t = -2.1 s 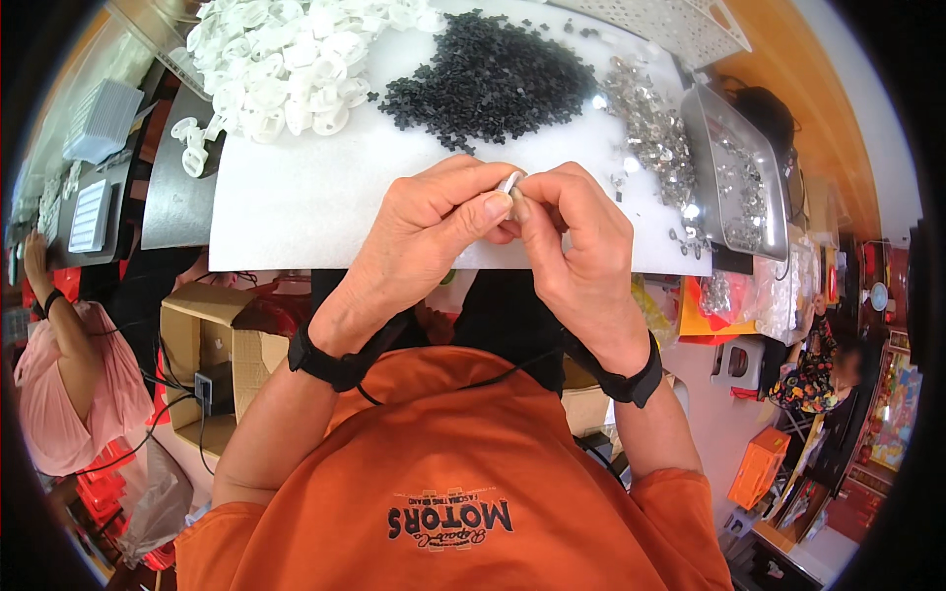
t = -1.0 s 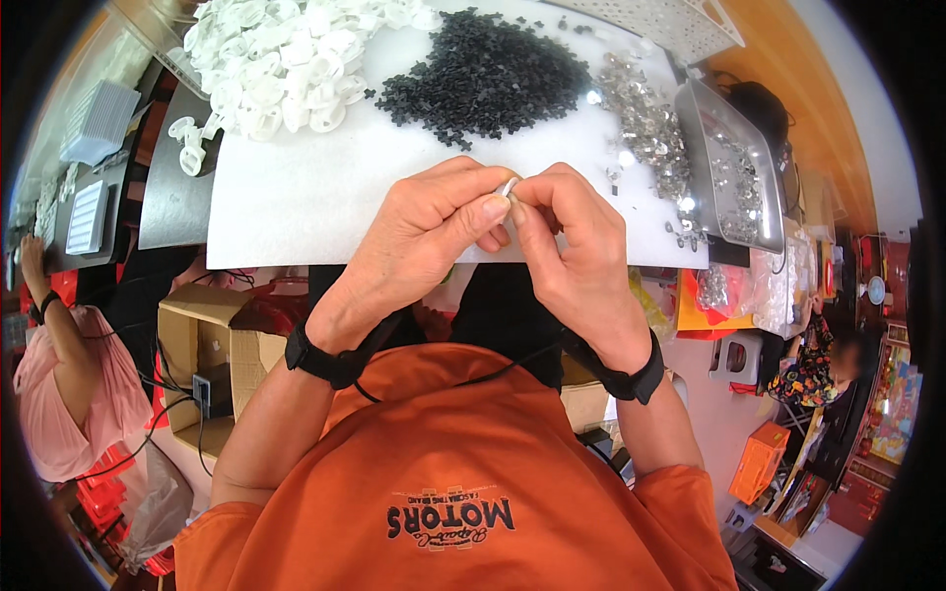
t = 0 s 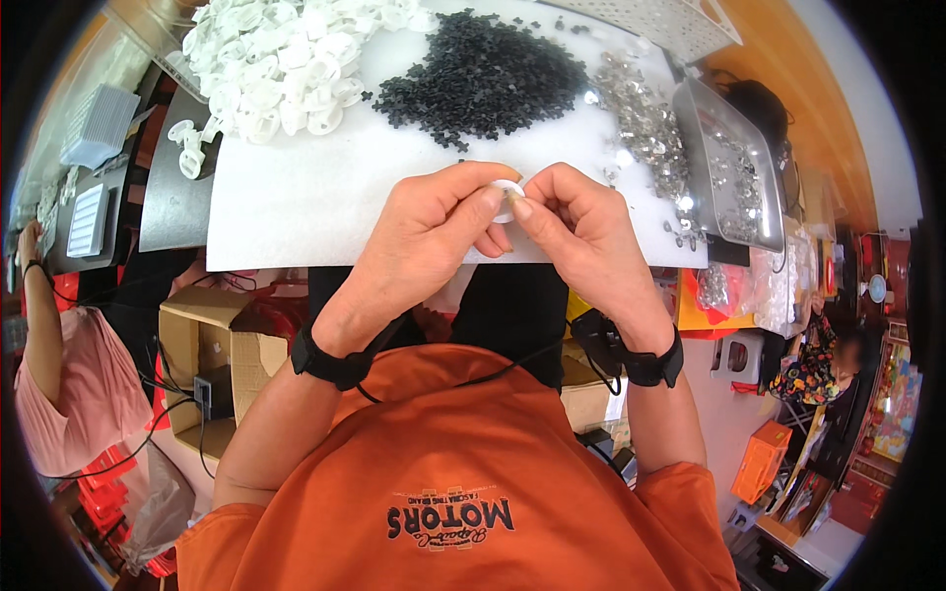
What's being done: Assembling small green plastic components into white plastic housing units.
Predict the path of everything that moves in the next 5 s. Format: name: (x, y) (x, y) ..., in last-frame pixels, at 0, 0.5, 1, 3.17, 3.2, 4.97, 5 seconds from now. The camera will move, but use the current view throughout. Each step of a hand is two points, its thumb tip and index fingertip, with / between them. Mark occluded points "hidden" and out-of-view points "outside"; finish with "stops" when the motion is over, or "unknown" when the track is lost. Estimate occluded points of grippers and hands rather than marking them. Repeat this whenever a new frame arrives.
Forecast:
round white plastic housing: (506, 199) (503, 202) (503, 205) (501, 178) (500, 178) (504, 194) (503, 195)
left hand: (494, 190)/(519, 185) (493, 202)/(522, 184) (489, 205)/(521, 192) (497, 172)/(515, 166) (495, 171)/(514, 165) (498, 181)/(509, 190) (498, 180)/(510, 190)

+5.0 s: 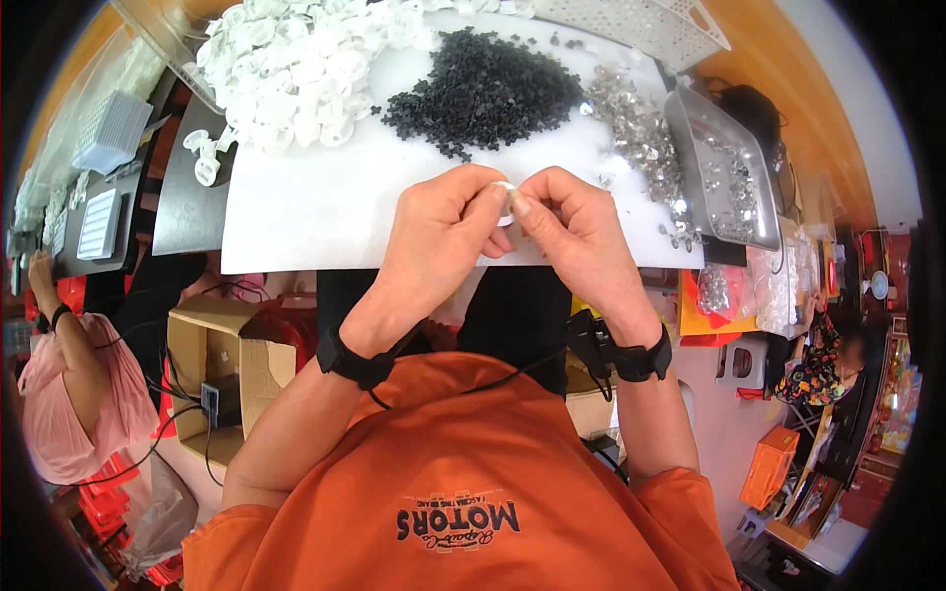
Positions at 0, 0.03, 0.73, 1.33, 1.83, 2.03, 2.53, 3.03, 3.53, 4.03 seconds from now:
round white plastic housing: (506, 202) (505, 203) (506, 206) (513, 207) (613, 40) hidden hidden hidden hidden hidden
round white plastic housing: hidden hidden hidden hidden hidden hidden hidden hidden (363, 109) (381, 102)
left hand: (500, 190)/(510, 199) (500, 189)/(511, 198) (496, 201)/(519, 194) (505, 204)/(522, 192) (503, 209)/(516, 190) (505, 208)/(521, 195) (518, 219)/(538, 211) (517, 221)/(531, 220) (516, 224)/(524, 230) (506, 230)/(510, 260)
right hand: (515, 201)/(523, 218) (517, 200)/(524, 217) (523, 204)/(528, 221) (527, 205)/(532, 218) (629, 45)/(631, 62) outside (357, 99)/(338, 74) (396, 71)/(381, 65) (387, 98)/(396, 102) (413, 92)/(423, 89)

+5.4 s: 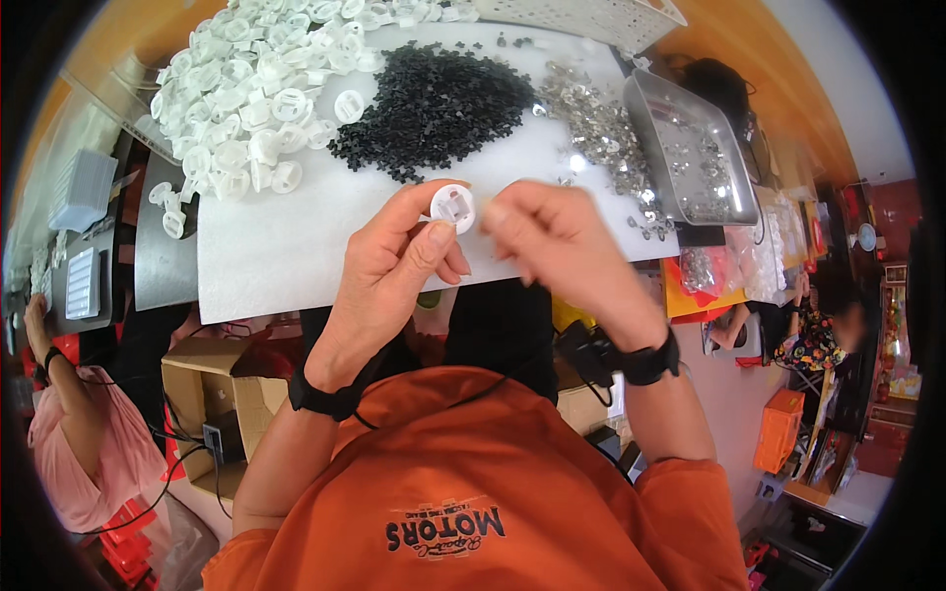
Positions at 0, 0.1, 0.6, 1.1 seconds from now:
small silver metal clip: hidden hidden (576, 162) (552, 189)
right hand: (500, 202)/(506, 231) (557, 179)/(560, 193) (597, 164)/(591, 160) (570, 187)/(577, 184)

